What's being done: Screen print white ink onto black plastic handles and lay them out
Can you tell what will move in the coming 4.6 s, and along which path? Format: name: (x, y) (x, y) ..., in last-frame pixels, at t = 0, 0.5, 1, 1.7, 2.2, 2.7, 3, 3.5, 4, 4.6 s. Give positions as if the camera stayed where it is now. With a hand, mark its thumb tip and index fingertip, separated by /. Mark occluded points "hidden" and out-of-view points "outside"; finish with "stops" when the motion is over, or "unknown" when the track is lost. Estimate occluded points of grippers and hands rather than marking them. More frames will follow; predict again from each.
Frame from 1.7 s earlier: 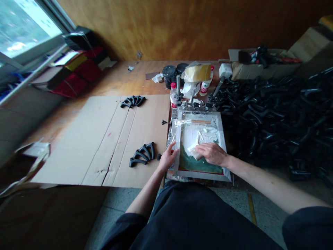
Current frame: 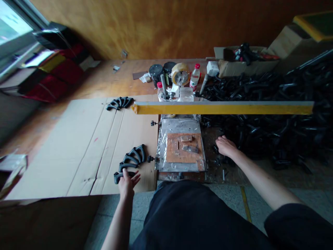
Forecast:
screen printing frame with yellow edge: (216, 108) (216, 108) (216, 108) (216, 108) (216, 108) (216, 108) (216, 108) (197, 138) (191, 143) (192, 143)
small ink-covered squeegee: (186, 94) (186, 94) (186, 94) (186, 94) (186, 94) (186, 94) (186, 94) (186, 94) (184, 143) (184, 135)
bunch of black plastic handles: (137, 154) (137, 154) (135, 153) (120, 142) (116, 112) (120, 115) stops
black plastic handle: (128, 165) (128, 165) (120, 163) (104, 147) (105, 113) (110, 116) stops
black plastic handle: (123, 176) (125, 165) (120, 167) (105, 152) (104, 116) (106, 118) stops
black plastic handle: hidden (196, 139) (185, 143) (192, 144) (192, 144) (192, 144) (192, 144) hidden hidden hidden
left hand: (129, 168)/(135, 169) (132, 161)/(131, 166) (147, 157)/(138, 155) (133, 151)/(128, 149) (125, 120)/(122, 116) (128, 138)/(125, 134) (132, 136)/(134, 136) (158, 134)/(166, 135) (168, 151)/(165, 144) (168, 150)/(165, 143)
right hand: (218, 147)/(215, 148) (196, 141)/(197, 139) (184, 144)/(186, 144) (136, 157)/(136, 151) (142, 162)/(135, 149) (138, 158)/(136, 152) (171, 158)/(170, 142) (218, 118)/(215, 116) (188, 143)/(184, 144) (184, 140)/(180, 134)

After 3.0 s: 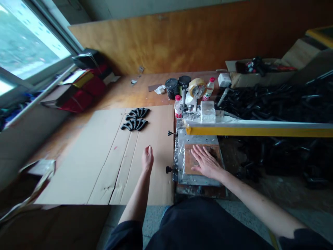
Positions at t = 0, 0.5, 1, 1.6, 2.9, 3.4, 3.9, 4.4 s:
screen printing frame with yellow edge: (250, 128) (220, 152) (208, 155) (209, 155) (217, 121) (232, 119) (209, 156) (207, 154)
small ink-covered squeegee: (208, 112) (208, 112) (206, 155) (207, 147) (207, 109) (207, 109) (207, 109) (207, 161)
black plastic handle: (212, 152) hidden hidden hidden hidden hidden (158, 165) (158, 165)
black plastic handle: hidden hidden hidden hidden (252, 151) (208, 157) hidden hidden
left hand: (151, 146)/(152, 145) (185, 147)/(189, 147) (187, 162)/(183, 154) (188, 162)/(183, 154) unknown
right hand: (191, 170)/(189, 153) (240, 130)/(234, 128) (209, 154)/(204, 155) (205, 152)/(200, 145) (246, 154)/(250, 147) (206, 155)/(204, 152) (210, 145)/(209, 134) (210, 159)/(205, 160)

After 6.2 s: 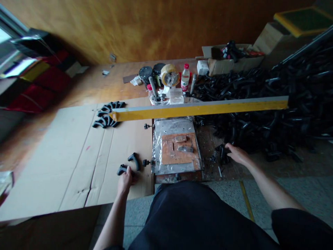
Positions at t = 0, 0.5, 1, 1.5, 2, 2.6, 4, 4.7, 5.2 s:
screen printing frame with yellow edge: (197, 109) (204, 104) (189, 143) (187, 142) (187, 143) (213, 103) (212, 101) (186, 143) (186, 143)
small ink-covered squeegee: (176, 97) (176, 97) (176, 97) (174, 148) (177, 154) (172, 95) (172, 95) (177, 136) (176, 150)
black plastic handle: (222, 151) (178, 143) hidden hidden hidden (119, 171) stops
left hand: (130, 165)/(133, 173) (133, 117)/(144, 121) (157, 147)/(158, 140) (163, 151)/(161, 145) (162, 151)/(160, 145) (136, 113)/(150, 112) (129, 112)/(152, 111) (163, 153)/(160, 147) (163, 153)/(160, 148)
right hand: (230, 152)/(225, 147) (182, 145)/(177, 144) unknown

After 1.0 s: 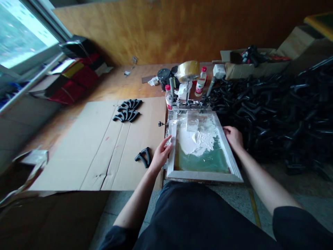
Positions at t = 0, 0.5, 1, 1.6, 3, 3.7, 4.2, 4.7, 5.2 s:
screen printing frame with yellow edge: (200, 144) (197, 144) (197, 144) (230, 106) (230, 104) (197, 144) (198, 144) (204, 143) (226, 106)
small ink-covered squeegee: (192, 122) (189, 146) (193, 151) (193, 94) (193, 94) (192, 134) (188, 149) (194, 95) (194, 95)
left hand: (172, 143)/(172, 137) (175, 148)/(173, 143) (175, 148)/(173, 143) (160, 109)/(170, 109) (154, 107)/(172, 109) (175, 150)/(172, 145) (175, 150)/(173, 145) (163, 132)/(172, 133) (184, 142)/(189, 146)

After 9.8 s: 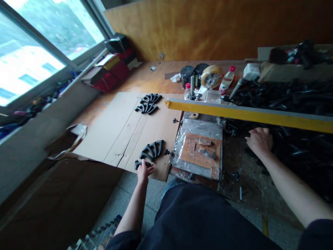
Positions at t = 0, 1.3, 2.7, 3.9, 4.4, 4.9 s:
screen printing frame with yellow edge: (242, 114) (242, 114) (242, 114) (212, 150) stops
small ink-covered squeegee: (213, 97) (213, 97) (213, 97) (213, 97) (200, 145) (200, 154)
black plastic handle: (161, 146) (159, 146) (148, 119) stops
black plastic handle: (156, 148) (155, 146) (144, 118) stops
black plastic handle: (151, 151) (149, 146) (140, 118) stops
black plastic handle: (146, 155) (143, 149) (135, 118) stops
black plastic handle: (142, 164) (138, 155) (131, 120) stops
left hand: (145, 160)/(150, 162) (160, 154)/(154, 150) (145, 131)/(140, 126) (180, 139)/(183, 136) (184, 147)/(183, 141) (185, 148)/(183, 141)
right hand: (247, 135)/(248, 134) (194, 144)/(193, 136) (156, 147)/(156, 142) (237, 137)/(234, 133) (205, 147)/(201, 147) (202, 155)/(197, 153)

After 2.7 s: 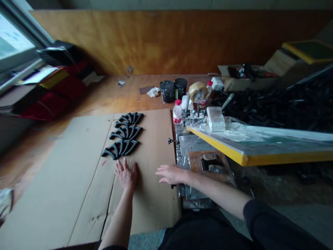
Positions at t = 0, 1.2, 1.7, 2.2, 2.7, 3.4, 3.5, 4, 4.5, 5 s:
screen printing frame with yellow edge: (255, 142) (226, 166) (215, 162) (216, 162) (243, 147) (220, 130) (220, 130) (242, 123) (217, 163) (211, 160)
small ink-covered squeegee: (215, 119) (215, 119) (220, 167) (229, 180) (226, 124) (226, 124) (226, 124) (226, 124) (226, 124) (228, 169)
black plastic handle: (211, 163) (211, 163) (211, 163) (211, 163) (211, 163) (165, 176) (158, 179) (162, 183) (166, 188) (166, 188)
black plastic handle: hidden hidden hidden hidden hidden hidden (265, 148) (211, 164) hidden hidden
left hand: (135, 163)/(125, 159) (199, 168)/(195, 161) (195, 171)/(189, 163) (197, 172)/(189, 163) (199, 148)/(202, 143) (177, 177)/(173, 179) (167, 184)/(163, 187) (190, 138)/(196, 144) (200, 174)/(192, 164) (195, 173)/(189, 166)
right hand: (160, 183)/(156, 175) (239, 146)/(234, 141) (217, 164)/(213, 165) (219, 175)/(214, 175) (240, 139)/(235, 144) (257, 149)/(258, 147) (264, 151)/(267, 147) (221, 169)/(211, 165) (241, 145)/(238, 140) (218, 161)/(214, 162)

